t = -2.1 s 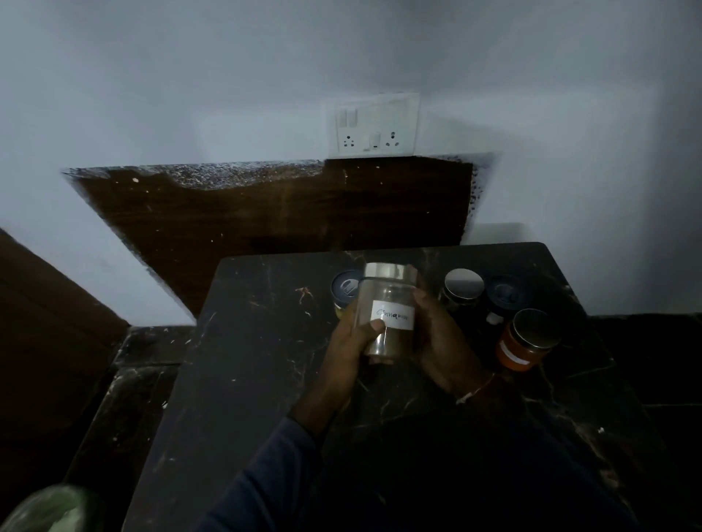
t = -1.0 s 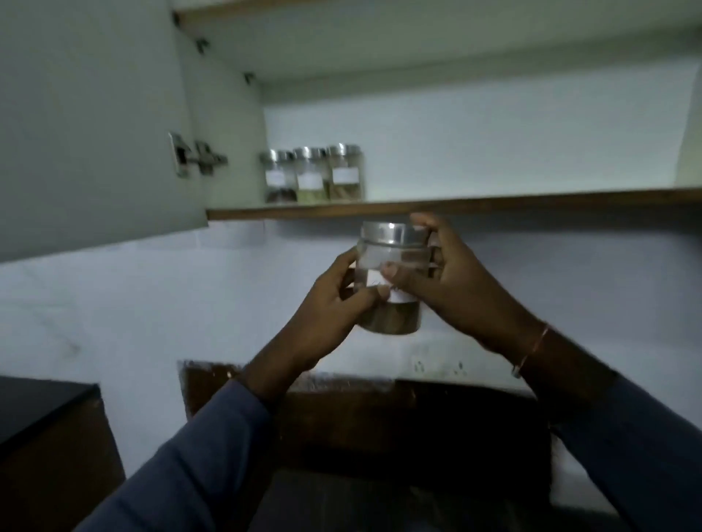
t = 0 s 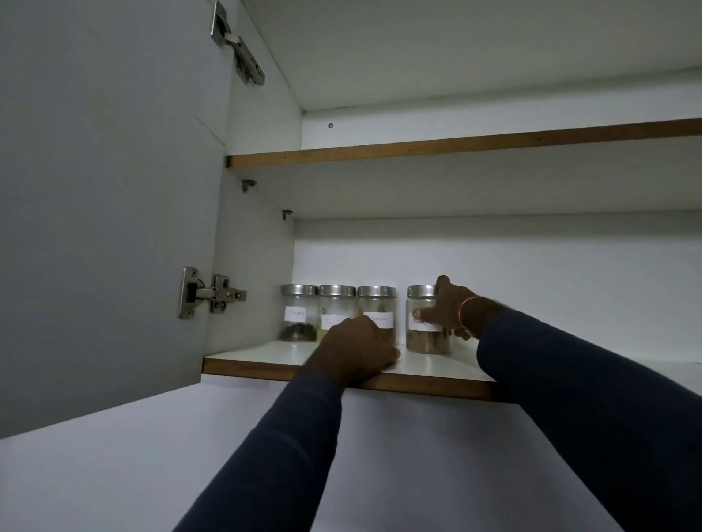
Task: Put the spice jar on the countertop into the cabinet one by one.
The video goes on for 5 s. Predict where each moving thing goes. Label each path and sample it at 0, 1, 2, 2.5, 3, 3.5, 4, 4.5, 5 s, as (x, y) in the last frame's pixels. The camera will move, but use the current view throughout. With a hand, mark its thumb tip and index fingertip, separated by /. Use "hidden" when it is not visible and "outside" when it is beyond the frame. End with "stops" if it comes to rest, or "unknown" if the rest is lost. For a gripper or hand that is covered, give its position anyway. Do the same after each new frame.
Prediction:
left hand: (397, 352)/(381, 359) (381, 324)/(367, 353) unknown
right hand: (414, 313)/(437, 294) (436, 297)/(442, 302) unknown

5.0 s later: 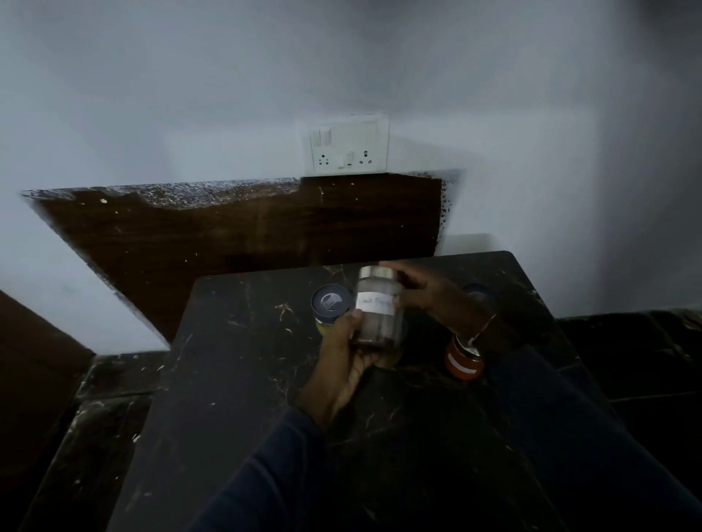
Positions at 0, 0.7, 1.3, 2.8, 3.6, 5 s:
steel-lidded black pepper jar: (377, 307) outside outside outside outside outside
left hand: (360, 313)/(374, 307) (267, 7)/outside outside outside outside outside
right hand: (392, 298)/(380, 268) outside outside outside outside outside

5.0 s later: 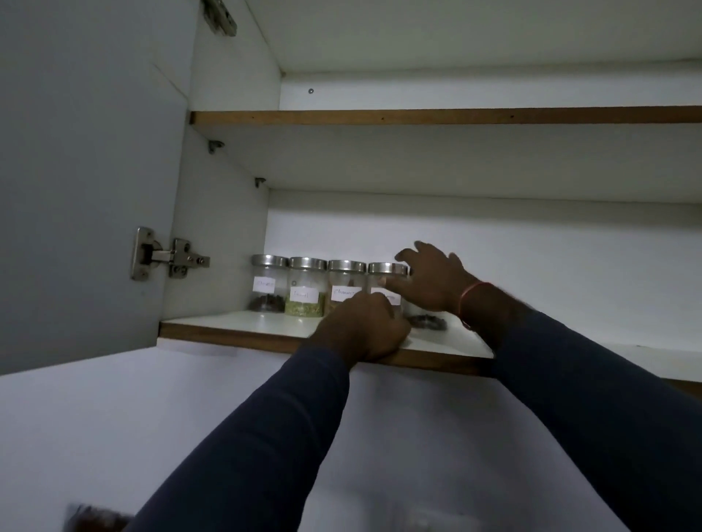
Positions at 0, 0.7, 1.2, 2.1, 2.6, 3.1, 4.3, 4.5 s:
steel-lidded red chilli powder jar: hidden hidden hidden hidden outside outside (475, 303) (472, 303)
left hand: (403, 317)/(387, 332) outside unknown
right hand: (382, 275)/(395, 257) outside unknown

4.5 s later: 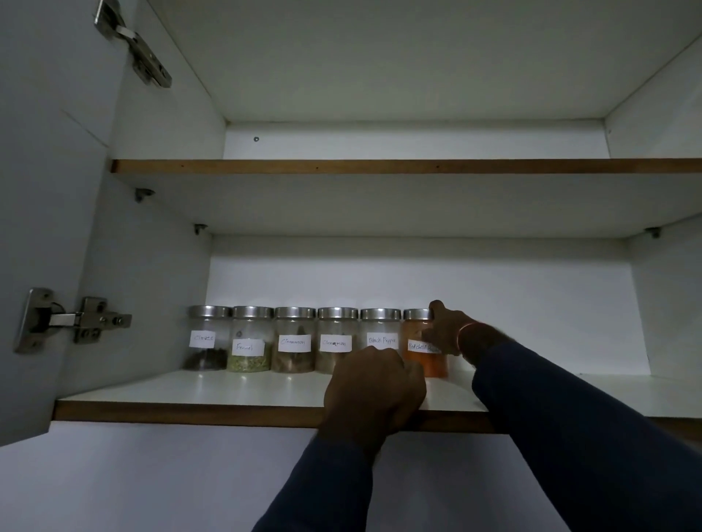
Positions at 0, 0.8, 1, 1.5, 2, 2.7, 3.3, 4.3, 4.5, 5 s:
grey-lidded coriander powder jar: hidden hidden hidden hidden hidden hidden hidden outside (601, 445) (525, 351)
left hand: (404, 398)/(390, 384) (410, 346)/(391, 377) (443, 443)/(437, 488) unknown
right hand: (416, 335)/(430, 318) (448, 416)/(441, 396) outside unknown

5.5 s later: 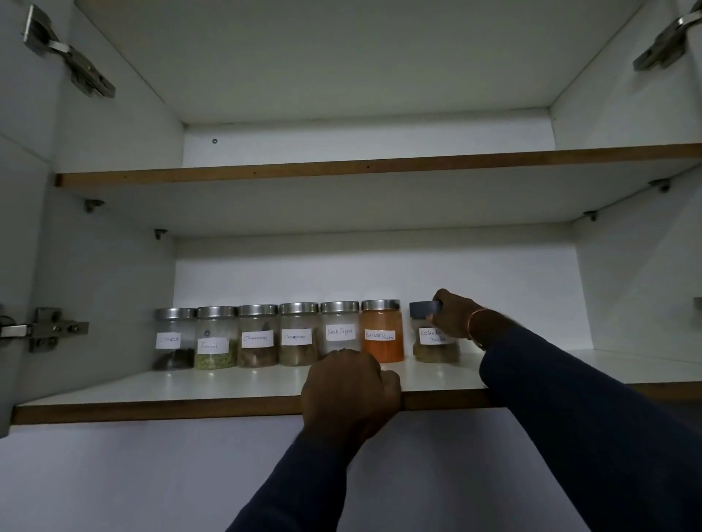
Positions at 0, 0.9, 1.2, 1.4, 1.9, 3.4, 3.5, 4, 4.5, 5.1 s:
left hand: (392, 365)/(373, 383) (394, 364)/(373, 386) (393, 365)/(373, 387) (394, 366)/(374, 388) (393, 365)/(373, 386) (389, 369)/(375, 392) (384, 428)/(396, 428) outside outside outside
right hand: (431, 315)/(435, 307) (375, 306)/(376, 294) (379, 307)/(376, 298) (382, 307)/(376, 298) (412, 312)/(426, 311) (391, 330)/(396, 329) (409, 386)/(404, 386) unknown

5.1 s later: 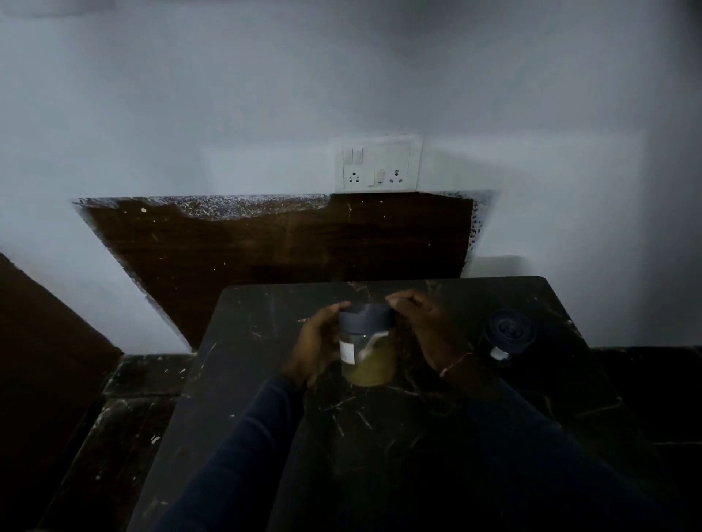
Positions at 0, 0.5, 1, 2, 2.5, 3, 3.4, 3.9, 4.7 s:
grey-lidded garam masala jar: (367, 344) (394, 347) (384, 307) outside outside outside outside outside hidden
left hand: (338, 305)/(358, 307) (395, 313)/(402, 306) (376, 282)/(363, 268) outside outside outside outside outside (468, 371)/(468, 380)
right hand: (389, 301)/(382, 302) (411, 281)/(391, 305) (401, 275)/(394, 277) outside outside outside outside outside (497, 356)/(532, 316)

